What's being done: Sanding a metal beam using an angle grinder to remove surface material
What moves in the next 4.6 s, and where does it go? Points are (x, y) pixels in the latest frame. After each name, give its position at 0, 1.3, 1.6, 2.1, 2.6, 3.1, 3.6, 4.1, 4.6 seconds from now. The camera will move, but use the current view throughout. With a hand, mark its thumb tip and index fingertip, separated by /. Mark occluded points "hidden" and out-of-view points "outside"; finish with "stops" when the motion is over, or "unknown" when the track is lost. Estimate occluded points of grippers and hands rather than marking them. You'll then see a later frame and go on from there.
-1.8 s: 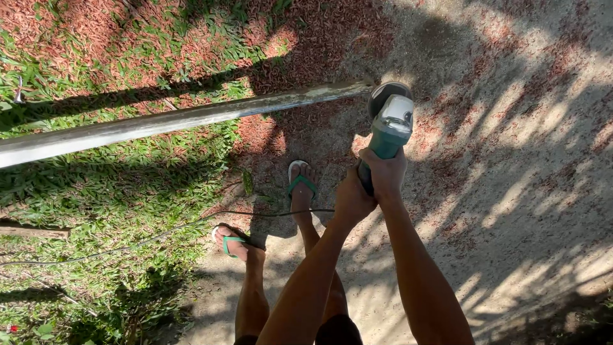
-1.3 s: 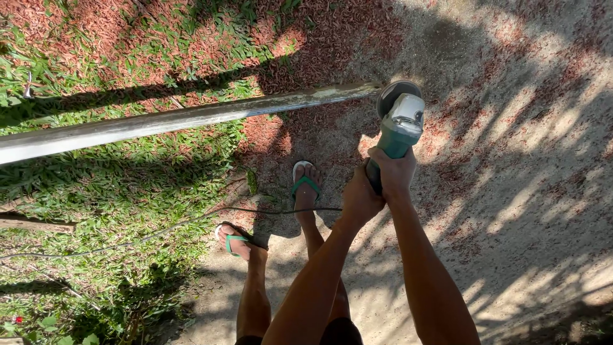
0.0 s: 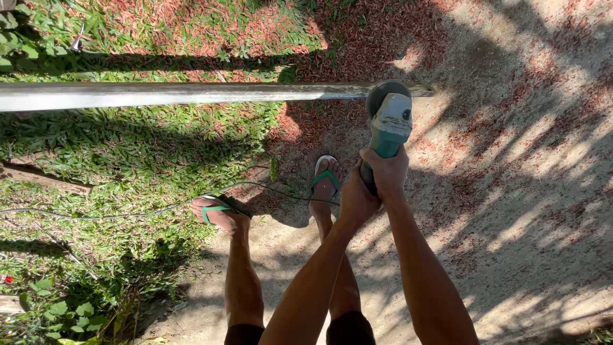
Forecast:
teal and silver angle grinder: (387, 131) (244, 125) (212, 126) (140, 131) (84, 124) (73, 128) (195, 125) (240, 127) (146, 132)
left hand: (386, 185)/(366, 172) (246, 187)/(234, 172) (217, 189)/(208, 172) (143, 195)/(141, 177) (99, 188)/(105, 176) (90, 190)/(101, 179) (190, 192)/(188, 176) (236, 193)/(231, 177) (137, 199)/(138, 184)
right hand: (360, 148)/(387, 136) (233, 151)/(265, 127) (200, 150)/(237, 124) (134, 155)/(174, 123) (82, 153)/(118, 118) (72, 158)/(110, 121) (191, 146)/(222, 128) (226, 144)/(252, 137) (150, 153)/(180, 129)

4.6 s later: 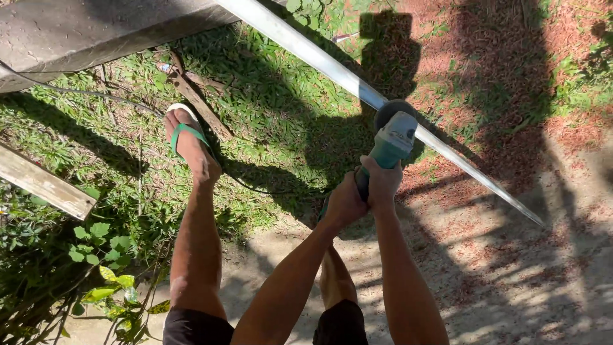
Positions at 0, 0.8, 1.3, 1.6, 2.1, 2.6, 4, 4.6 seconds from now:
teal and silver angle grinder: (390, 146) (288, 64) (220, 14) outside outside outside outside outside
left hand: (371, 194)/(354, 177) (273, 121)/(263, 113) (199, 72)/(195, 69) (153, 39)/(155, 42) outside/(101, 9) outside outside (82, 80)/(92, 66)
right hand: (363, 156)/(387, 150) (259, 84)/(303, 77) (196, 49)/(244, 40) (158, 21)/(208, 8) outside outside outside outside

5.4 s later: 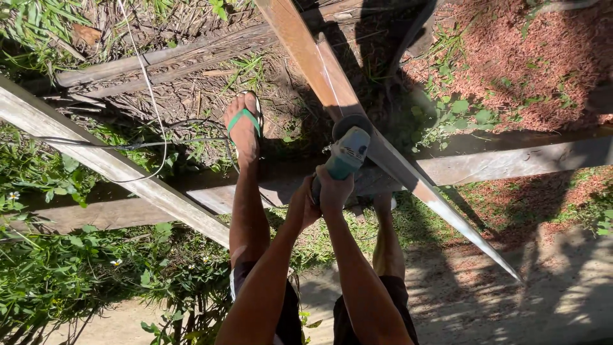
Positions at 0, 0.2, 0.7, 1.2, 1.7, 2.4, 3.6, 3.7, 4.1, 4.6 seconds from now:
teal and silver angle grinder: (345, 157) (343, 150) (339, 135) (330, 120) (315, 98) (357, 145) (356, 132) (351, 121) (337, 93) (374, 159)
left hand: (328, 199)/(319, 176) (246, 97)/(242, 96) (269, 116)/(262, 104) (314, 169)/(303, 146) (300, 155)/(287, 134) (337, 189)/(327, 169) (341, 185)/(327, 161) (335, 175)/(320, 152) (329, 154)/(309, 133) (370, 212)/(348, 198)
right hand: (321, 165)/(339, 161) (317, 161)/(335, 155) (313, 149)/(333, 140) (304, 133)/(327, 122) (288, 114)/(322, 103) (330, 156)/(350, 149) (327, 142)/(346, 138) (322, 134)/(343, 130) (305, 109)/(333, 104) (352, 168)/(361, 167)

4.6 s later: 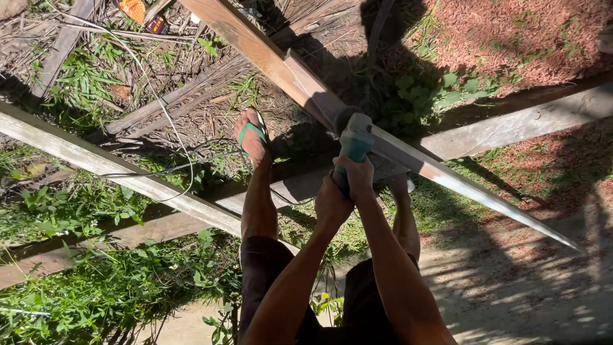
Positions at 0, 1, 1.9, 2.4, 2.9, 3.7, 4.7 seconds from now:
teal and silver angle grinder: (353, 145) (383, 164) (336, 117) (308, 89) (328, 155) (310, 133) (257, 76)
left hand: (354, 193)/(335, 184) (394, 207)/(371, 200) (343, 168)/(318, 162) (308, 147)/(285, 140) (298, 193)/(296, 167) (282, 168)/(279, 147) (241, 133)/(233, 109)
right hand: (335, 157)/(346, 154) (366, 169)/(372, 169) (312, 127)/(320, 131) (282, 106)/(299, 106) (302, 161)/(315, 161) (289, 140)/(302, 137) (237, 94)/(270, 82)

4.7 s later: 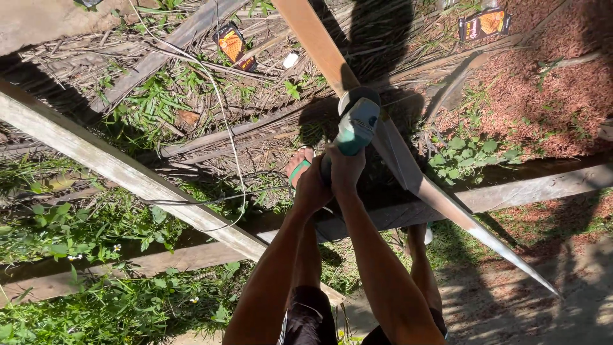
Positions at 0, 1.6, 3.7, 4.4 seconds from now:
teal and silver angle grinder: (354, 130) (320, 61) (288, 61) outside
left hand: (338, 183)/(327, 158) (259, 175)/(207, 136) (187, 310)/(192, 302) (81, 227)/(92, 220)
right hand: (328, 143)/(355, 134) (302, 97)/(313, 90) (266, 91)/(283, 79) outside

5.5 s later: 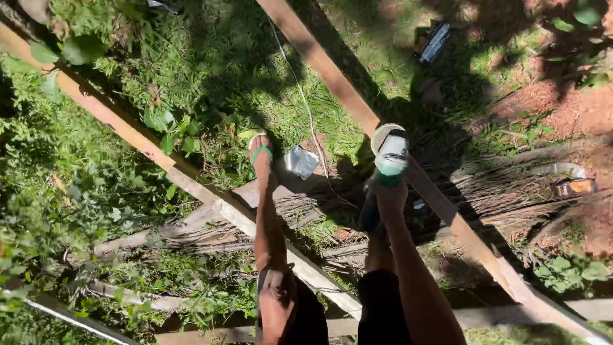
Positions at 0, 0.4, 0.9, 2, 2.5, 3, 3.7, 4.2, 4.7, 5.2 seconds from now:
teal and silver angle grinder: (389, 164) (434, 246) (445, 258) (405, 205) (388, 184) (369, 159) (330, 114) (348, 143) (317, 99) (286, 65)
left hand: (289, 285)/(288, 280) (271, 226)/(272, 222) (245, 250)/(237, 241) (244, 252)/(244, 235) (238, 248)/(238, 231) (234, 247)/(234, 232) (224, 234)/(224, 221) (224, 242)/(222, 221) (224, 252)/(218, 218) (221, 252)/(214, 216)
right hand: (365, 181)/(379, 170) (410, 243)/(411, 247) (426, 250)/(431, 256) (383, 205)/(394, 205) (365, 187)/(375, 189) (348, 166)/(361, 166) (308, 124)/(321, 123) (325, 148)/(337, 149) (297, 112)/(307, 112) (266, 80)/(280, 74)

